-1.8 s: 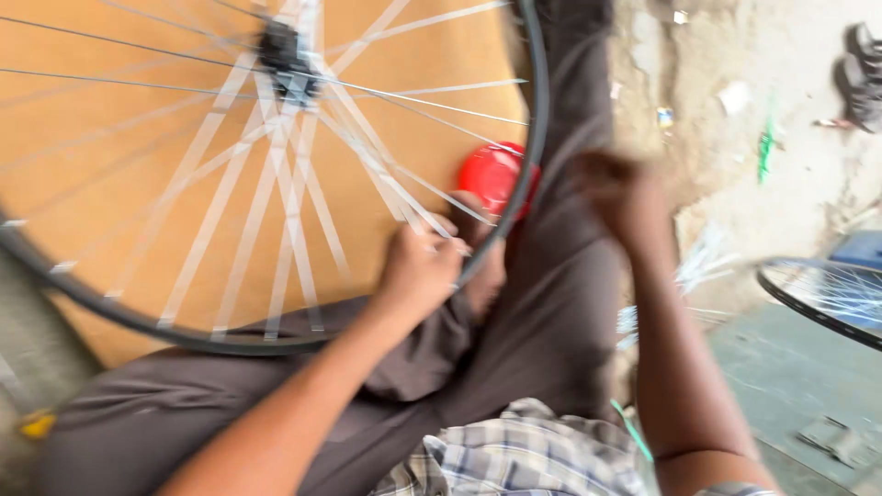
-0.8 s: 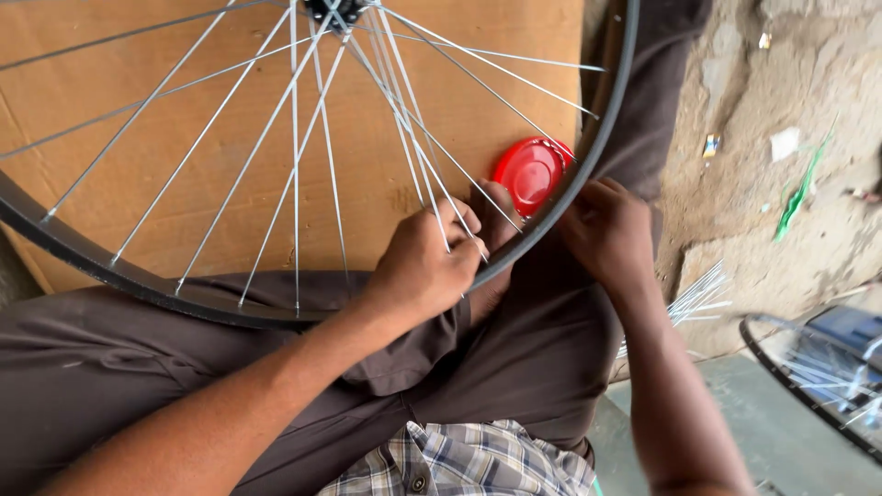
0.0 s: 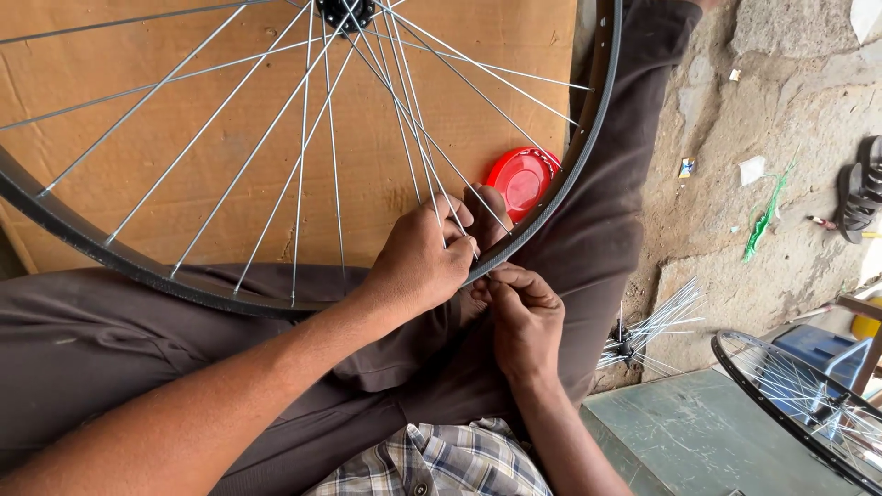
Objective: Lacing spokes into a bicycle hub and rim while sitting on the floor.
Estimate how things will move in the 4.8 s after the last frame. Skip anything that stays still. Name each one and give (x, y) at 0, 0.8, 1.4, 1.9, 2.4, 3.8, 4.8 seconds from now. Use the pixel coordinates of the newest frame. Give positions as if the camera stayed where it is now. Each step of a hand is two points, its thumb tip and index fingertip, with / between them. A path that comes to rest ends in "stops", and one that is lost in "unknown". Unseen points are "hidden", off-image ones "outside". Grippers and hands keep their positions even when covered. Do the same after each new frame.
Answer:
black bicycle wheel with silver spokes: (343, 14) (350, 4) outside outside outside outside (386, 11)
left hand: (469, 240)/(465, 223) (474, 244)/(466, 224) (474, 236)/(453, 218) (477, 248)/(453, 227) (475, 240)/(452, 212) (460, 220)/(444, 207) (457, 237)/(435, 215)
right hand: (498, 281)/(494, 274) (485, 271)/(484, 264) (536, 224)/(539, 217) (496, 208)/(508, 218) (500, 260)/(502, 260) (466, 284)/(461, 274) (457, 278)/(472, 285)

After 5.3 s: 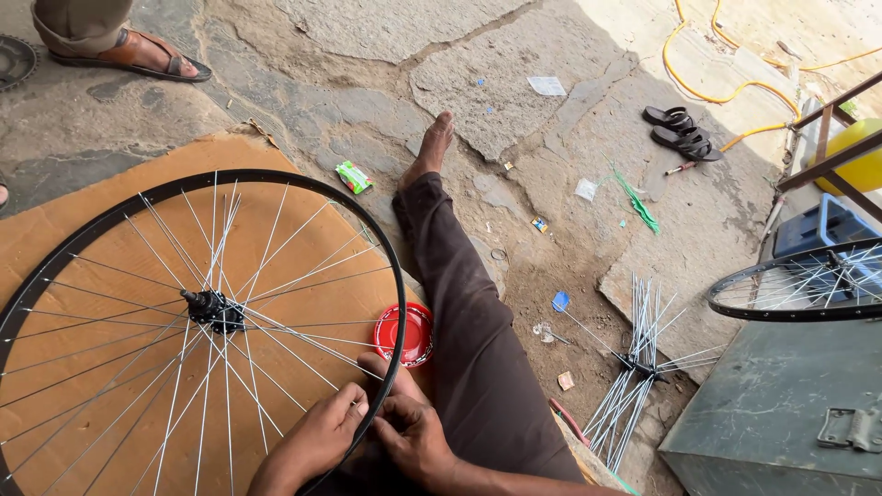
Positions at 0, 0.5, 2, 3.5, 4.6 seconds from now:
black bicycle wheel with silver spokes: (216, 311) (217, 314) (212, 321) (206, 312) (177, 341)
left hand: (362, 400)/(356, 402) (364, 398)/(353, 412) (362, 409)/(351, 422) (269, 332)/(278, 338) (359, 369)/(363, 369)
right hand: (370, 419)/(372, 418) (368, 424)/(371, 423) (395, 395)/(379, 360) (326, 367)/(326, 378) (419, 343)/(422, 339)

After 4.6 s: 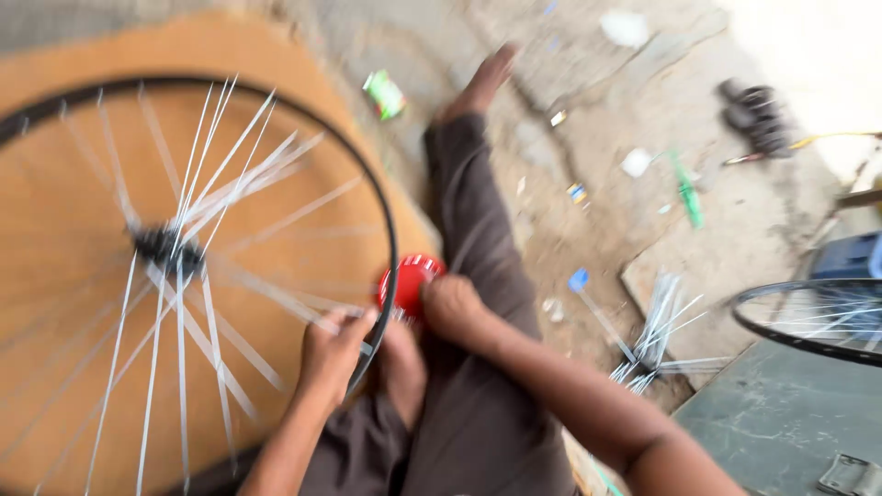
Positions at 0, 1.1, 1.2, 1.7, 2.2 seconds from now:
right hand: (430, 297)/(433, 294) (404, 325)/(402, 321) (401, 320)/(401, 316) (395, 326)/(395, 323) (390, 323)/(397, 316)

